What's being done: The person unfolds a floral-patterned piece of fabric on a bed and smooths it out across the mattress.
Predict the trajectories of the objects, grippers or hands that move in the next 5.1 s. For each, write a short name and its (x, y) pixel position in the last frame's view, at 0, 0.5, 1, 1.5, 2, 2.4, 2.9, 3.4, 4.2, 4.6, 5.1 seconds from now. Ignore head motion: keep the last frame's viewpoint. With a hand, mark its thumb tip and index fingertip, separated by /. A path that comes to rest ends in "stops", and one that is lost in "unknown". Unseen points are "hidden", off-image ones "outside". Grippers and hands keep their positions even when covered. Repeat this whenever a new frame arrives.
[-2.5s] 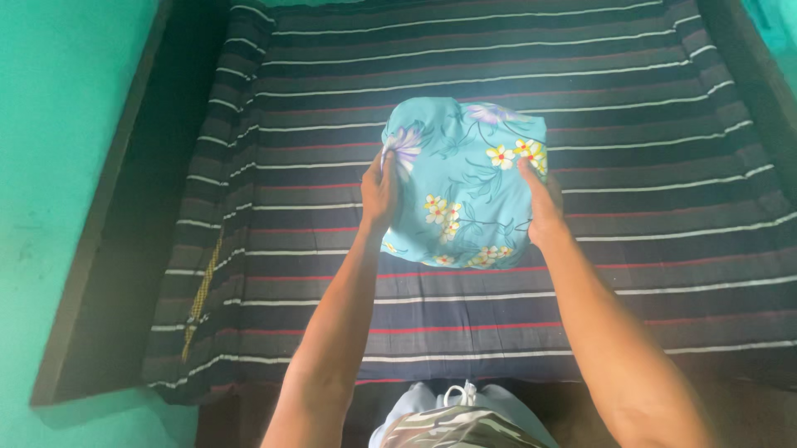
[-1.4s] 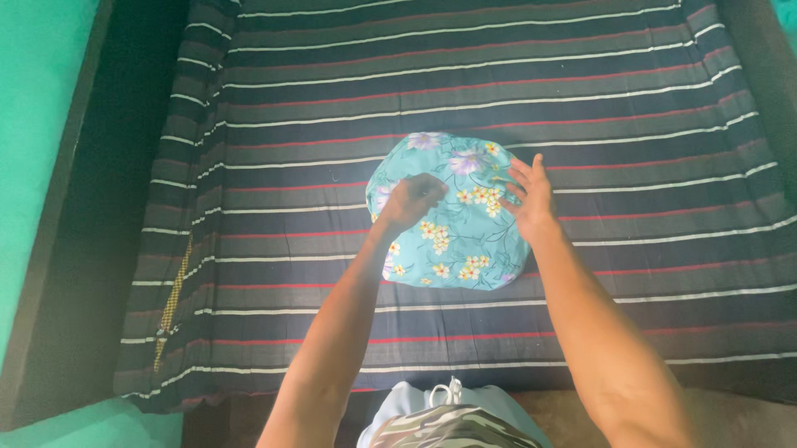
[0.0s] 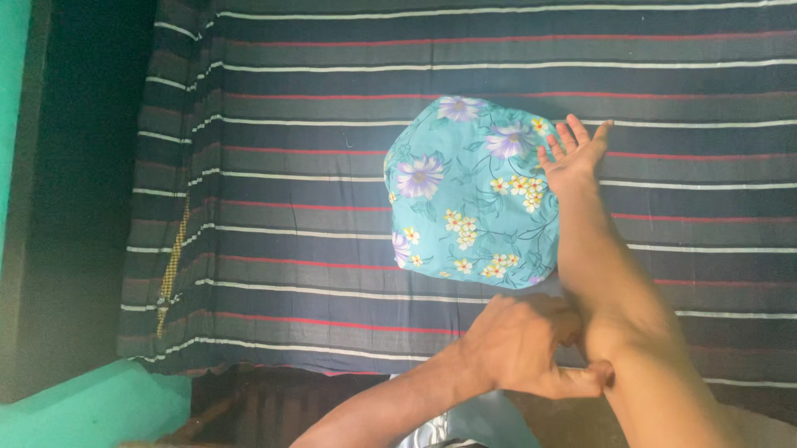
turquoise floral bedsheet: (473, 193) (473, 193) (476, 188) (488, 154) (490, 155) (491, 154) (500, 150) (499, 161) (520, 188) (520, 197) (515, 166)
left hand: (603, 381)/(560, 350) (460, 243)/(454, 239) (428, 241)/(422, 241) (421, 172)/(436, 172) (464, 188)/(452, 162) (483, 214)/(482, 206) (506, 190)/(507, 159) (482, 204)/(481, 194) (520, 137)/(536, 98) (531, 168)/(539, 128) (437, 188)/(443, 179)
right hand: (612, 124)/(569, 116) (604, 206)/(566, 206) (546, 241)/(528, 248) (586, 192)/(546, 172) (490, 200)/(511, 183) (507, 198)/(514, 184) (554, 172)/(551, 163) (646, 123)/(636, 129) (532, 176)/(600, 64) (572, 147)/(567, 127) (647, 129)/(642, 112)

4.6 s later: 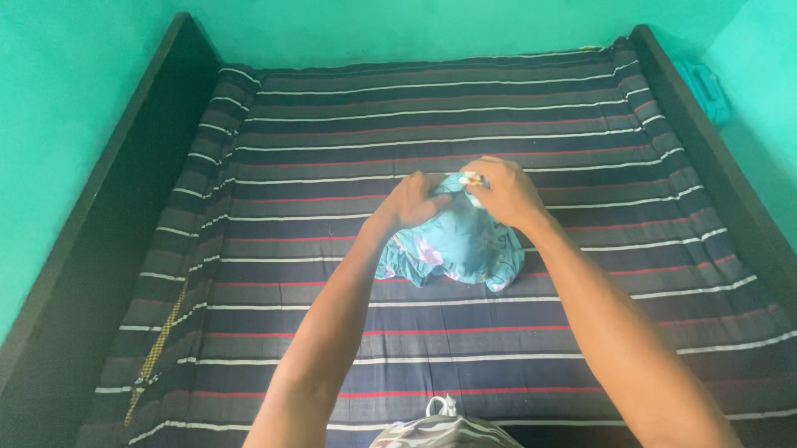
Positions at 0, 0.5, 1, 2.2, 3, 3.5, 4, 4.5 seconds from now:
turquoise floral bedsheet: (453, 234) (452, 222) (440, 232) (430, 238) (383, 234) (388, 264) (396, 252) (406, 236)
left hand: (448, 202)/(452, 181) (400, 247)/(404, 242) (416, 229)/(411, 226) (381, 220)/(389, 221) (319, 175)/(307, 183) unknown
right hand: (469, 186)/(464, 176) (518, 180)/(512, 171) (487, 227)/(489, 202) (448, 215)/(448, 213) (437, 228)/(442, 213) (469, 221)/(472, 222) unknown

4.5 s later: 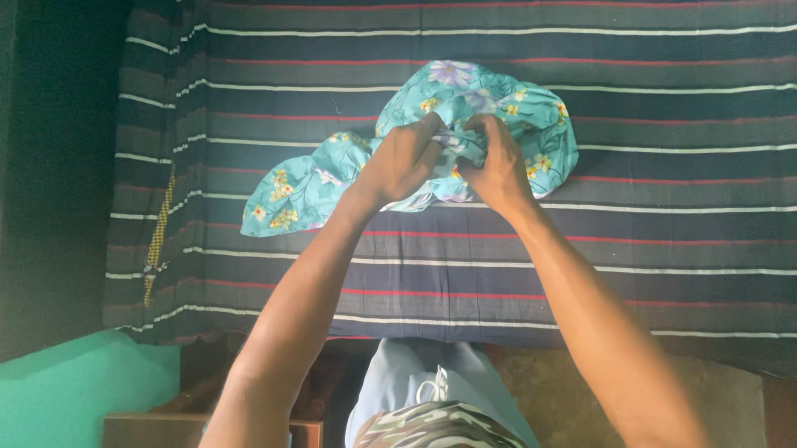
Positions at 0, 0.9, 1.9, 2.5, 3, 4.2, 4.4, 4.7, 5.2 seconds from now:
turquoise floral bedsheet: (442, 143) (443, 142) (446, 145) (454, 141) (454, 117) (445, 95) (456, 105) (469, 120) (463, 124)
left hand: (431, 146)/(435, 136) (439, 95)/(429, 118) (461, 177)/(452, 67) (459, 124)/(449, 110) (405, 63)/(412, 80) (343, 78)/(359, 90) (376, 61)/(375, 59) (450, 106)/(431, 101) (497, 158)/(480, 138)
right hand: (463, 164)/(471, 129) (426, 185)/(454, 135) (476, 117)/(502, 67) (470, 166)/(492, 130) (548, 102)/(559, 75) (688, 16)/(684, 4) (654, 61)/(668, 39) (600, 103)/(612, 91) (502, 155)/(503, 125)

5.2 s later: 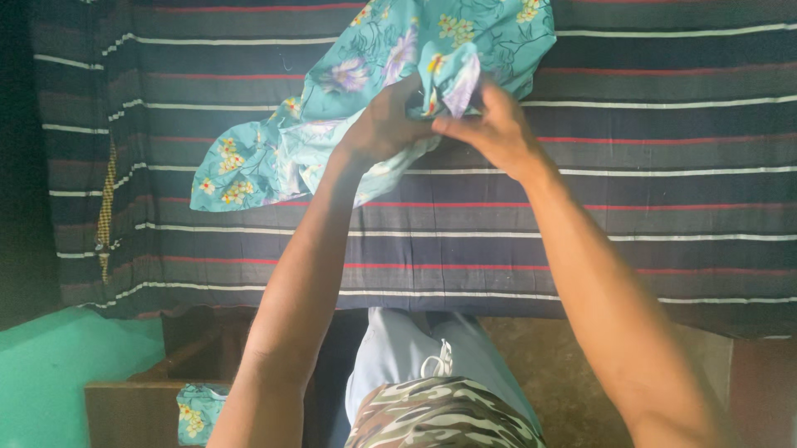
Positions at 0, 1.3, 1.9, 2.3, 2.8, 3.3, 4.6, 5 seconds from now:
turquoise floral bedsheet: (398, 87) (394, 75) (466, 120) (470, 129) (456, 125) (433, 130) (396, 125) (388, 123)
left hand: (439, 127)/(422, 102) (242, 20)/outside (365, 189)/(365, 172) (404, 203)/(397, 182) (418, 214)/(409, 181) (412, 221)/(407, 196) (298, 172)/(288, 155) (173, 131)/(162, 115)

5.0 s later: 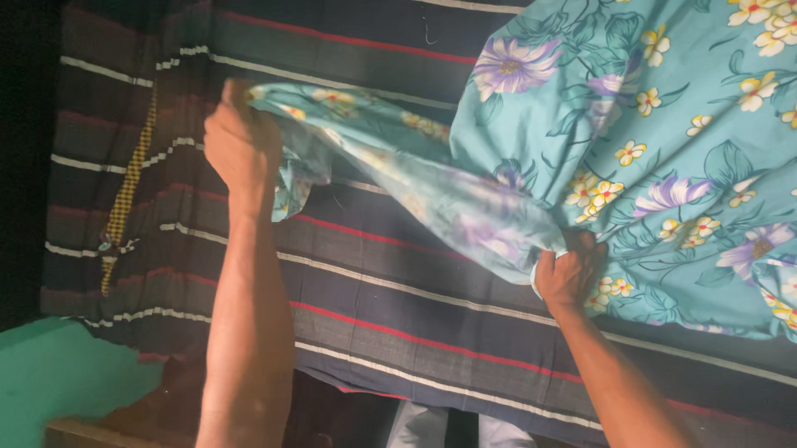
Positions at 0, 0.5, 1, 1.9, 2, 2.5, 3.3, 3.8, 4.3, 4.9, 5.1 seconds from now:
turquoise floral bedsheet: (598, 162) (572, 155) (565, 165) (547, 174) (541, 174) (525, 179) (508, 211) (489, 221) (458, 238) (433, 263) (423, 271)
left hand: (255, 107)/(245, 79) (272, 250)/(272, 213) (290, 196)/(286, 219) (218, 200)/(196, 188) (234, 199)/(197, 190) (273, 227)/(229, 211) (272, 228)/(235, 213) (271, 227)/(235, 214) (252, 231)/(240, 220) (183, 243)/(183, 250) (178, 274)/(164, 269)
right hand: (549, 239)/(561, 229) (539, 242)/(552, 239) (534, 242)/(551, 236) (539, 246)/(551, 246) (537, 245)/(552, 246) (541, 240)/(556, 243) (661, 269)/(658, 258) (456, 313)/(463, 288) (407, 286)/(411, 278) (407, 348)/(415, 337) (383, 370)/(396, 351)

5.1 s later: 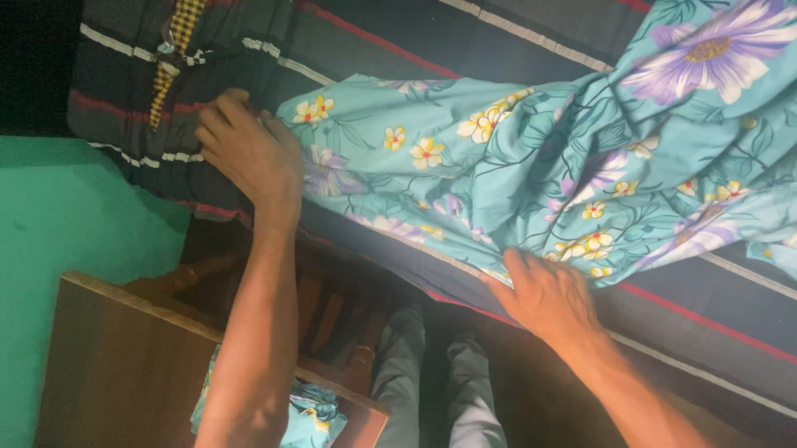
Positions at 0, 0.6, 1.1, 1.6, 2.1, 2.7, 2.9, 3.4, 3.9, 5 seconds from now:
turquoise floral bedsheet: (616, 156) (626, 148) (666, 127) (637, 83) (644, 81) (676, 111) (664, 113) (673, 115) (678, 113) (645, 55)
left hand: (265, 110)/(248, 97) (523, 97)/(517, 59) (495, 43)/(498, 17) outside outside (642, 125)/(655, 94) (618, 105)/(639, 59) outside (577, 103)/(582, 68) unknown
right hand: (494, 282)/(515, 263) (551, 170)/(579, 148) (550, 167)/(600, 120) (549, 165)/(593, 115) (550, 164)/(593, 113) (544, 168)/(585, 121) (548, 170)/(589, 121) (546, 167)/(589, 131) (545, 168)/(586, 141) (551, 160)/(592, 113)

